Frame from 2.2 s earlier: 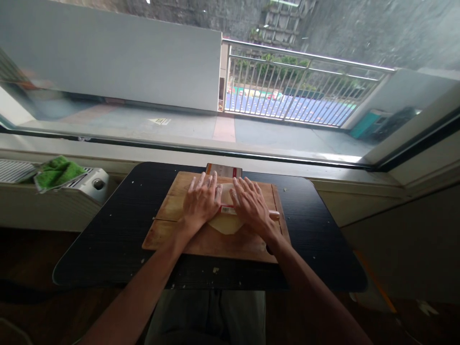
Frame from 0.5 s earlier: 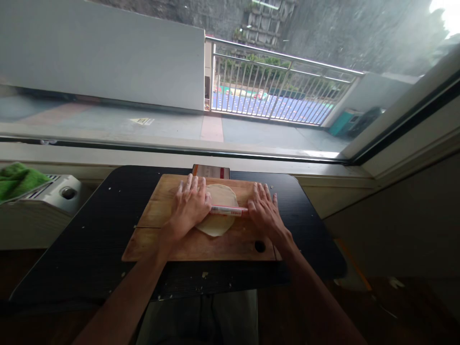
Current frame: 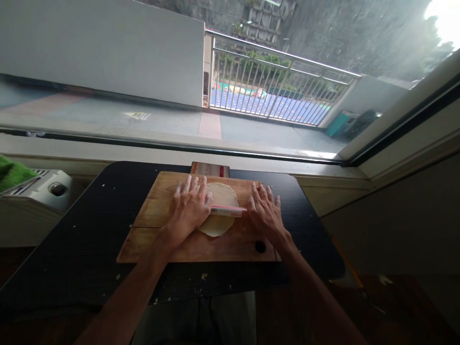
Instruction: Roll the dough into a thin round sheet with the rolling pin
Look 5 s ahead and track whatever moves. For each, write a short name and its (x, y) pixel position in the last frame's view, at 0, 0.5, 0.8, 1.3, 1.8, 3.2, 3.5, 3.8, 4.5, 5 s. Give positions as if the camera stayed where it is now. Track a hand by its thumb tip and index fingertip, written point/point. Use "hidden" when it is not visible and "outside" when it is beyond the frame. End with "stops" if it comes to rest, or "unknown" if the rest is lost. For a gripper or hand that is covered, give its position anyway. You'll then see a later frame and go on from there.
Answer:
wooden rolling pin with red label: (223, 211) (224, 210) (223, 212) (221, 202) (221, 194) (213, 197) (214, 196) (214, 188) (215, 184) (216, 182)
left hand: (207, 192)/(205, 177) (210, 193)/(206, 178) (210, 194)/(208, 182) (210, 193)/(207, 183) (210, 191)/(205, 183) (198, 185)/(197, 181) (194, 179)/(196, 171) (194, 168)/(195, 162) (204, 171)/(204, 165) (205, 165)/(206, 158)
right hand: (251, 196)/(253, 183) (252, 199)/(253, 179) (253, 210)/(254, 188) (239, 180)/(243, 166) (231, 159)/(236, 154) (233, 174)/(234, 162) (231, 179)/(232, 165) (219, 177)/(218, 164) (213, 176)/(211, 162) (212, 169)/(211, 156)

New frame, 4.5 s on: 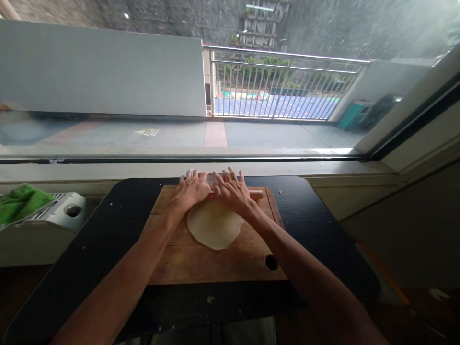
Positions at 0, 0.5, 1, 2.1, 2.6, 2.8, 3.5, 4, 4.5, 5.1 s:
wooden rolling pin with red label: (219, 195) (220, 192) (220, 194) (221, 199) (220, 192) (219, 196) (219, 190) (220, 194) (219, 216) (216, 215)
left hand: (206, 182)/(207, 175) (207, 175)/(208, 169) (205, 181)/(206, 173) (203, 188)/(202, 175) (203, 179)/(203, 168) (203, 185)/(200, 181) (204, 180)/(202, 185) (203, 186)/(203, 190) (195, 202)/(197, 208) (193, 197)/(194, 203)
right hand: (216, 186)/(213, 172) (214, 179)/(213, 166) (214, 183)/(214, 170) (212, 194)/(211, 180) (212, 182)/(211, 169) (212, 190)/(209, 182) (229, 180)/(225, 182) (236, 186)/(235, 188) (241, 205)/(238, 204) (234, 201)/(235, 204)

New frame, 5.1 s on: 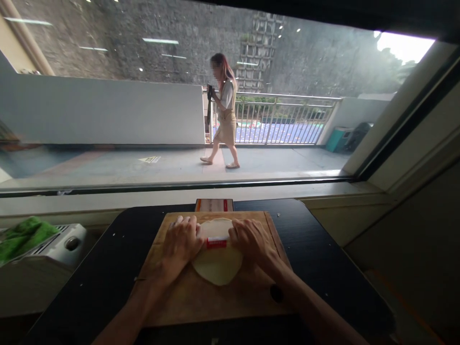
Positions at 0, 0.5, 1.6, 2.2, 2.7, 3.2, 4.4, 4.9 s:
wooden rolling pin with red label: (217, 242) (218, 247) (220, 248) (247, 198) (250, 197) (249, 198) stops
flat round dough sheet: (217, 253) (217, 253) (217, 253) (219, 253) (219, 249) (219, 251) (212, 243) (211, 243)
left hand: (195, 224)/(196, 230) (199, 233)/(202, 235) (199, 227)/(201, 226) (214, 234)/(202, 225) (207, 233)/(201, 221) (209, 240)/(200, 236) (198, 217)/(202, 220) (197, 219)/(195, 222)
right hand: (235, 226)/(236, 229) (232, 235)/(232, 243) (225, 256)/(221, 241) (250, 203)/(251, 201) (252, 206)/(253, 201) (251, 207)/(252, 201) stops

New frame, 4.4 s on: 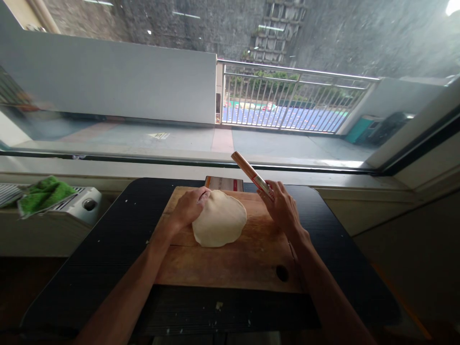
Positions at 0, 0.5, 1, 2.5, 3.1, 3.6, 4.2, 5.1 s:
wooden rolling pin with red label: (259, 181) (258, 181) (258, 182) (253, 187) (253, 188) (253, 190) (236, 216) (226, 234)
left hand: (208, 193)/(211, 197) (206, 195)/(204, 198) (206, 196)/(205, 201) (212, 196)/(209, 200) (205, 195)/(208, 197) (207, 192)/(206, 197) (210, 188)/(206, 199) (203, 208)/(199, 219)
right hand: (261, 190)/(261, 183) (260, 190)/(261, 183) (260, 191)/(260, 184) (255, 195)/(256, 188) (255, 196)/(255, 188) (254, 197)/(255, 190) (244, 202)/(243, 209) (242, 218)/(242, 225)

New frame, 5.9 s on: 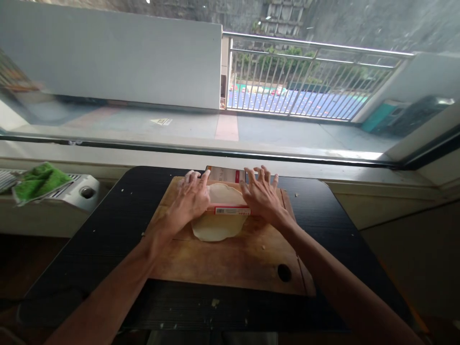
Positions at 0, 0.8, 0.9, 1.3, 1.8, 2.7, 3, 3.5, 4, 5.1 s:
wooden rolling pin with red label: (229, 210) (226, 226) (226, 215) (227, 230) (226, 227) (241, 235) (250, 241) (231, 222) (231, 228) (230, 218)
flat round dough sheet: (220, 212) (220, 212) (220, 212) (220, 212) (220, 212) (223, 211) (232, 216) stops
left hand: (207, 188)/(208, 174) (210, 208)/(211, 186) (210, 200)/(211, 181) (208, 213)/(205, 193) (212, 206)/(208, 190) (216, 195)/(213, 193) (235, 196)/(231, 194) (206, 200)/(213, 192) (202, 218)/(208, 199) (208, 204)/(207, 187)
right hand: (243, 183)/(243, 170) (242, 206)/(239, 179) (240, 198)/(238, 174) (236, 215)/(236, 189) (239, 212)/(243, 189) (249, 242)/(245, 227) (258, 248)/(253, 231) (245, 223)/(238, 217) (261, 214)/(257, 197) (254, 203)/(254, 181)

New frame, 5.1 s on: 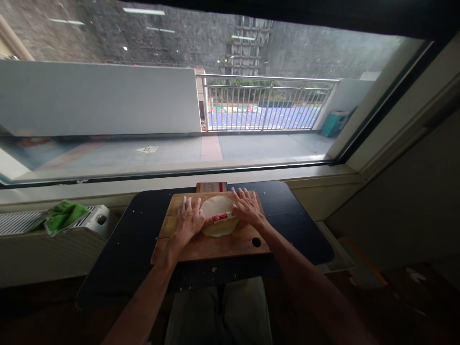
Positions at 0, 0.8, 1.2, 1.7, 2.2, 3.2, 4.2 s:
left hand: (201, 210)/(199, 198) (203, 211)/(198, 200) (203, 214)/(198, 201) (205, 217)/(199, 205) (205, 210)/(201, 196) (208, 208)/(204, 193) (216, 204)/(213, 193)

